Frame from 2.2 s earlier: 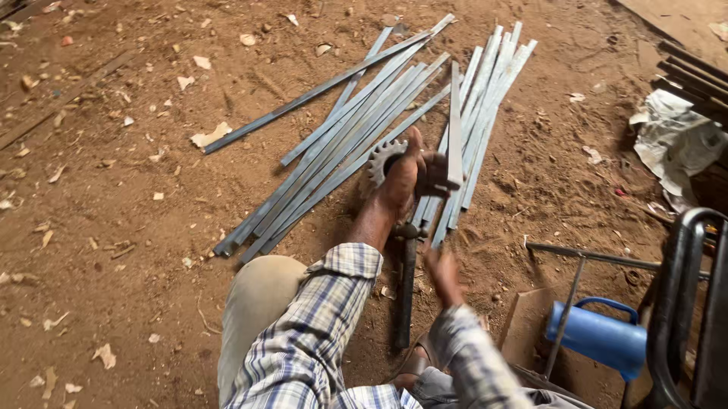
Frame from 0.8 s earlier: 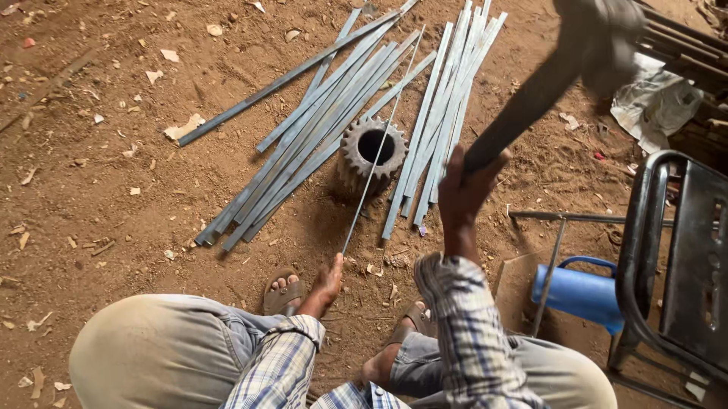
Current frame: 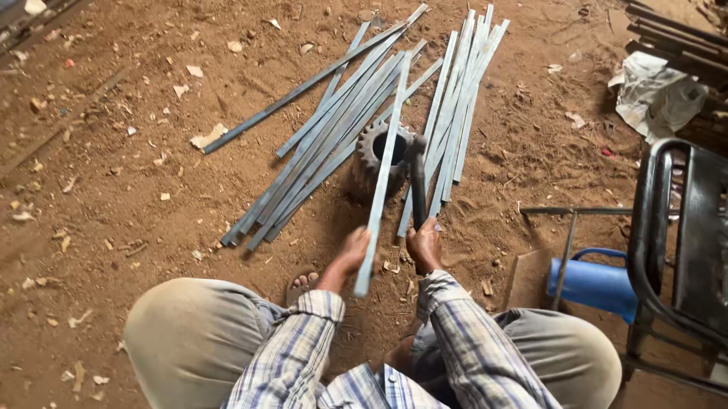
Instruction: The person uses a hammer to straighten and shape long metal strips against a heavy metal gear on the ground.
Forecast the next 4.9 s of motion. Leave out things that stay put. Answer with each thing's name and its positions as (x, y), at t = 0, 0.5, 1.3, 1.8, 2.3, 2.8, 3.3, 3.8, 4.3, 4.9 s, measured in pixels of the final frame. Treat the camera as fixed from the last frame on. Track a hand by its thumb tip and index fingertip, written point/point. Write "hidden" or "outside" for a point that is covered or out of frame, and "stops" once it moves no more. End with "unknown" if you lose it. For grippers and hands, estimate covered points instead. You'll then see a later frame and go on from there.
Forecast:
dark ball-peen hammer: (417, 185) (425, 197) (417, 208) (428, 189) (521, 104) (451, 110) (439, 173) (434, 193) (443, 192) (468, 132)
long flat blue-grey metal strip: (387, 159) (409, 110) (419, 108) (394, 151) (406, 101) (406, 99) (410, 99) (403, 119) (407, 136) (391, 172)
left hand: (367, 231)/(376, 233) (378, 108)/(417, 120) (383, 108)/(440, 136) (387, 219)/(391, 223) (394, 180)/(400, 199) (395, 176)/(391, 187) (390, 183)/(391, 194) (377, 188)/(373, 198) (370, 193)/(362, 194) (312, 294)/(310, 291)
right hand: (414, 231)/(427, 223) (411, 229)/(424, 227) (405, 231)/(415, 228) (414, 223)/(421, 222) (464, 163)/(474, 163) (433, 176)/(445, 173) (432, 223)/(441, 214) (427, 239)/(437, 232) (432, 238)/(446, 234) (440, 182)/(452, 187)

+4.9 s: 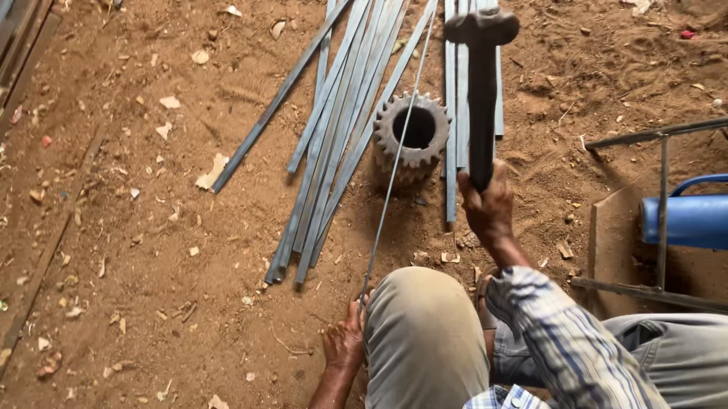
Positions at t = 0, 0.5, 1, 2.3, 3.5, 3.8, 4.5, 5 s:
dark ball-peen hammer: (482, 102) (441, 113) (456, 180) (513, 68) (440, 253) (438, 265) (436, 274) (439, 273)
long flat blue-grey metal strip: (398, 153) (379, 201) (349, 195) (374, 207) (431, 51) (408, 31) stops
long flat blue-grey metal strip: (338, 65) (338, 65) (338, 65) (338, 65) (338, 65) (338, 65) (338, 65) (313, 65)
left hand: (358, 314)/(355, 310) (345, 351)/(343, 355) (332, 283)/(313, 269) (340, 290)/(345, 302) (423, 81)/(423, 79) (338, 168)/(333, 171) (330, 154)/(317, 151) (293, 171)/(272, 165)
right hand: (463, 171)/(477, 171) (442, 177)/(456, 173) (459, 230)/(472, 220) (484, 159)/(495, 154) (438, 297)/(449, 297) (435, 307)/(444, 299) (429, 322)/(443, 312) (427, 315)/(439, 299)

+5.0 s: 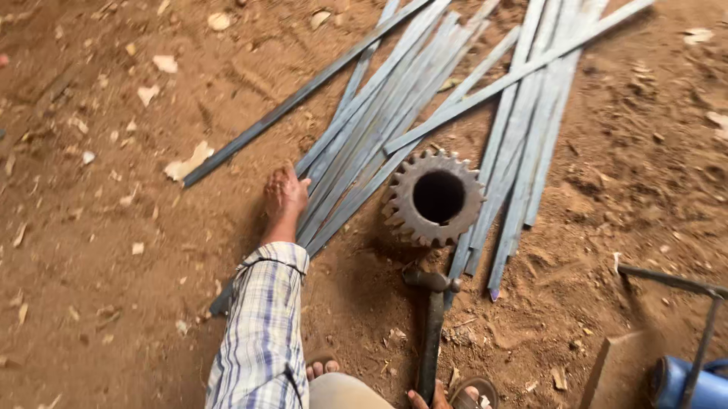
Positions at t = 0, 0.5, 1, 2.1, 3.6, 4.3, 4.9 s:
dark ball-peen hammer: (432, 335) (429, 337) (423, 345) (509, 222) (469, 258) (544, 199) (486, 257)
long flat blue-grey metal strip: (373, 84) (486, 112) (576, 175) (452, 195) (448, 222) (448, 205) (492, 295)
left hand: (308, 180)/(287, 166) (427, 217)/(434, 221) (432, 134)/(514, 163) (388, 269)/(382, 266) (406, 257)/(404, 254) (391, 294)/(386, 267) (459, 292)/(459, 270)
right hand: (407, 380)/(424, 363) (405, 373)/(423, 356) (413, 371)/(415, 370) (502, 275)/(520, 264) (459, 322)/(476, 312) (505, 255)/(522, 254) (472, 322)/(487, 314)

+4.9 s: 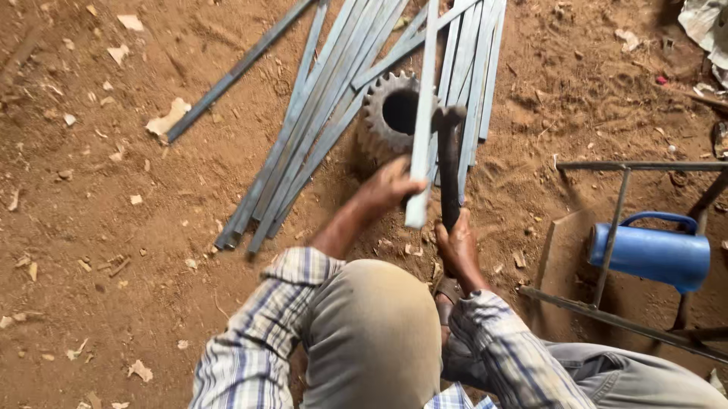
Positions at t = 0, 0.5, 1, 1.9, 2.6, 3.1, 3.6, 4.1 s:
dark ball-peen hammer: (449, 170) (445, 188) (582, 91) (439, 172) (530, 95) (447, 102) (470, 78) (457, 67)
long flat blue-grey metal strip: (425, 97) (429, 75) (377, 128) (372, 125) (361, 181) (356, 185) (345, 204) (342, 212)
left hand: (423, 182)/(423, 171) (423, 123)/(433, 126) (326, 252)/(317, 249) (334, 232)/(316, 228) (316, 282)/(323, 287) (301, 310)/(304, 328) (294, 328)/(297, 344) (286, 329)/(296, 362)
right hand: (441, 227)/(453, 219) (435, 226)/(447, 216) (540, 136)/(545, 138) (430, 207)/(443, 206) (489, 161)/(490, 165) (440, 159)/(447, 153) (449, 143)/(458, 139) (440, 134)/(450, 130)

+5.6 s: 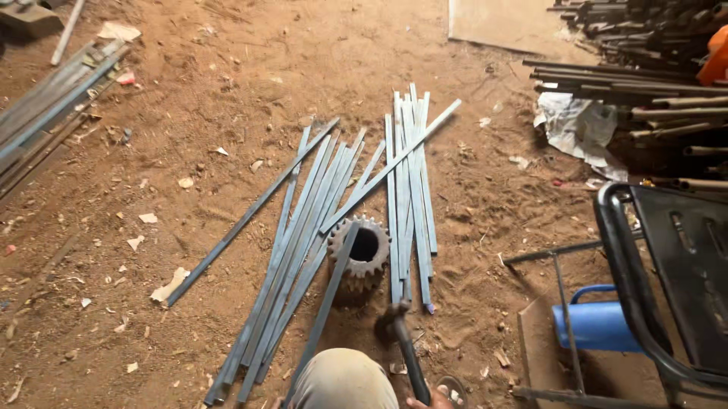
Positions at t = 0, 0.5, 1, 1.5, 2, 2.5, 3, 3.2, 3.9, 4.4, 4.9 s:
dark ball-peen hammer: (409, 358) (361, 399) (361, 399) (361, 399) outside (341, 333) (409, 240) (385, 227) (341, 212) (343, 276) (362, 313)
long flat blue-grey metal strip: (324, 312) (246, 237) (375, 215) (350, 179) (347, 203) (348, 224) (349, 233) (350, 240) (344, 234) (344, 227) (346, 203)
left hand: (271, 375)/(262, 399) (276, 237)/(258, 240) (360, 253)/(349, 267) (310, 208)/(369, 210) (301, 214)/(369, 207) (331, 222)/(358, 240) (349, 293)/(360, 318) (350, 304)/(362, 326) (342, 310)/(365, 335) (345, 306)/(361, 324) (349, 241)/(367, 238)
right hand: (398, 372)/(413, 365) (391, 304)/(403, 280) (367, 246)/(366, 252) (360, 324)/(368, 313) outside/(360, 392) (355, 361)/(368, 341) (440, 241)/(451, 237) (418, 237)/(427, 235) (387, 222)/(395, 219) (369, 297)/(378, 293) (374, 317)/(378, 314)

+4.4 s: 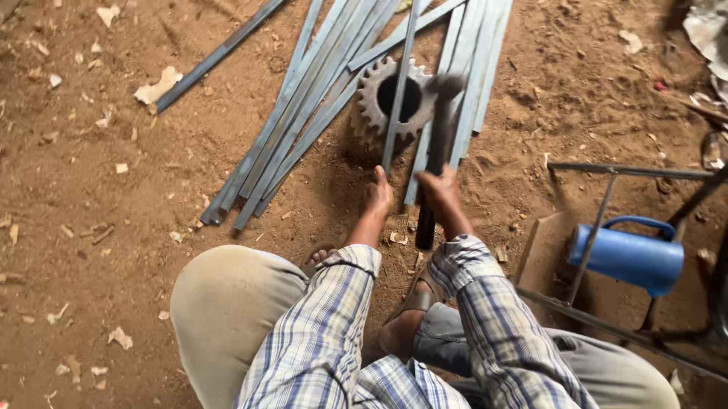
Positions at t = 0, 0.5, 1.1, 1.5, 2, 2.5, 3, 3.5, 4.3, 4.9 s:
dark ball-peen hammer: (436, 153) (437, 201) (438, 194) (443, 172) (457, 82) (428, 79) (423, 78) (461, 44) (447, 83) (464, 148)
long flat blue-grey metal strip: (402, 80) (436, 46) (435, 30) (375, 91) (363, 166) (354, 190) (343, 213) (339, 213) (329, 220) (406, 61)
left hand: (379, 171)/(389, 191) (424, 102)/(444, 103) (428, 54)/(442, 63) (337, 195)/(325, 194) (287, 319)/(285, 330) (274, 351)/(273, 362) (265, 363)/(265, 367) (261, 367)/(263, 372) (257, 350)/(257, 355) (384, 139)/(372, 119)
right hand: (416, 172)/(426, 170) (413, 192)/(416, 190) (405, 196)/(411, 193) (412, 190)/(424, 189) (438, 135)/(454, 136) (438, 122)/(455, 115) (432, 134)/(438, 127) (455, 88)/(464, 92) (443, 122)/(461, 118) (446, 187)/(459, 185)

